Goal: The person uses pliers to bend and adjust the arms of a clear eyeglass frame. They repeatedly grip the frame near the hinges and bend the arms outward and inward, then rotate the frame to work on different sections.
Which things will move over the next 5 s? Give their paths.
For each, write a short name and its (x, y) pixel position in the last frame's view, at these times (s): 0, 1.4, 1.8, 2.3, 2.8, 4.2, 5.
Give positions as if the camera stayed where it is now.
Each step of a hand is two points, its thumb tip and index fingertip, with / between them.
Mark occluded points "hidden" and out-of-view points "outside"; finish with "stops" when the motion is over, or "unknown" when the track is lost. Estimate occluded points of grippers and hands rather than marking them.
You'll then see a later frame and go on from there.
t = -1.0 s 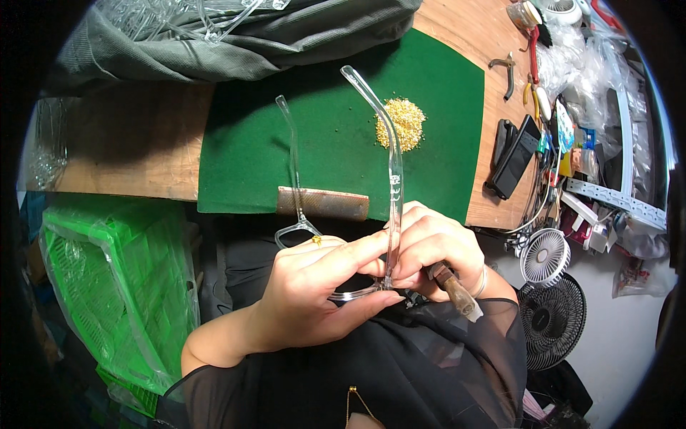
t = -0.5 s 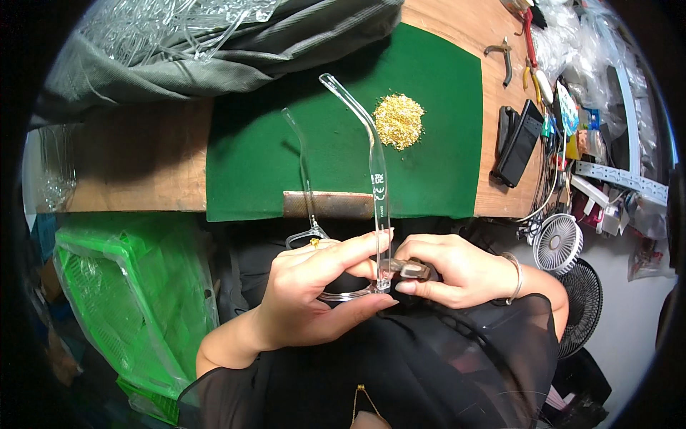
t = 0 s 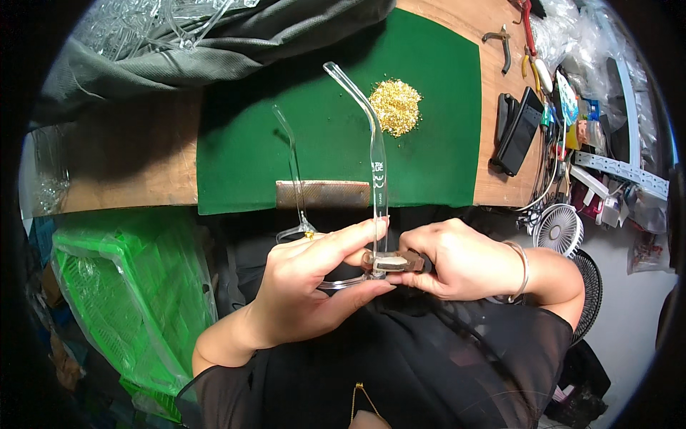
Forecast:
clear eyeglass frame: (379, 193) (374, 196) (337, 182) (383, 168) (406, 185) (406, 189) (397, 219)
rusty brown pliers with white jaw: (405, 262) (412, 234) (412, 148) (458, 190) (466, 259) (471, 261) (412, 261)
left hand: (380, 288)/(377, 217) (372, 279)/(377, 220) (377, 279)/(366, 205) (392, 258)/(387, 192) (394, 277)/(395, 211) (393, 287)/(396, 213) (385, 301)/(401, 243)
right hand: (393, 282)/(409, 263) (408, 252)/(414, 220) (404, 158)/(409, 144) (411, 197)/(418, 187) (399, 254)/(407, 246) (400, 272)/(407, 254) (405, 264)/(416, 244)

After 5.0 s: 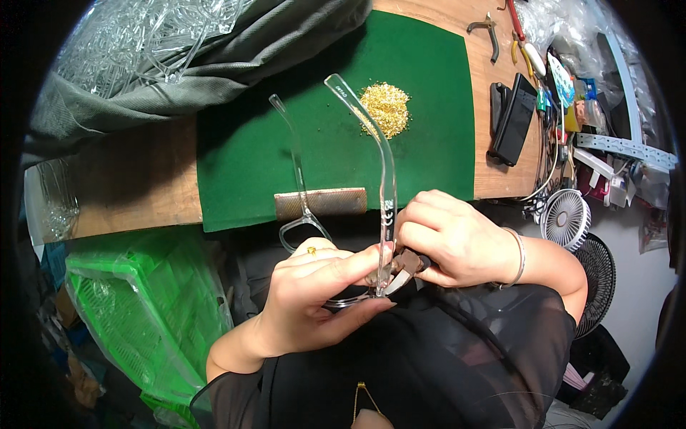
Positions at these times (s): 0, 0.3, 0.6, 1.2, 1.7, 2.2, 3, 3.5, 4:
clear eyeglass frame: (387, 223) (415, 225) (433, 231) (377, 217) (381, 202) (385, 203) (376, 206) (342, 142) (262, 196)
rusty brown pliers with white jaw: (408, 263) (407, 271) (408, 271) (406, 253) (452, 267) (448, 277) (447, 276) (382, 168) (366, 148)
left hand: (382, 304)/(390, 246) (378, 301)/(388, 265) (367, 289)/(397, 257) (373, 298)/(374, 246) (389, 291)/(383, 228) unknown
right hand: (402, 266)/(411, 246) (410, 261)/(418, 246) (411, 250)/(422, 243) (402, 250)/(401, 229) (387, 279)/(392, 260) (385, 273)/(390, 261) (377, 272)/(384, 260) (358, 185)/(356, 181) (358, 163)/(364, 166)

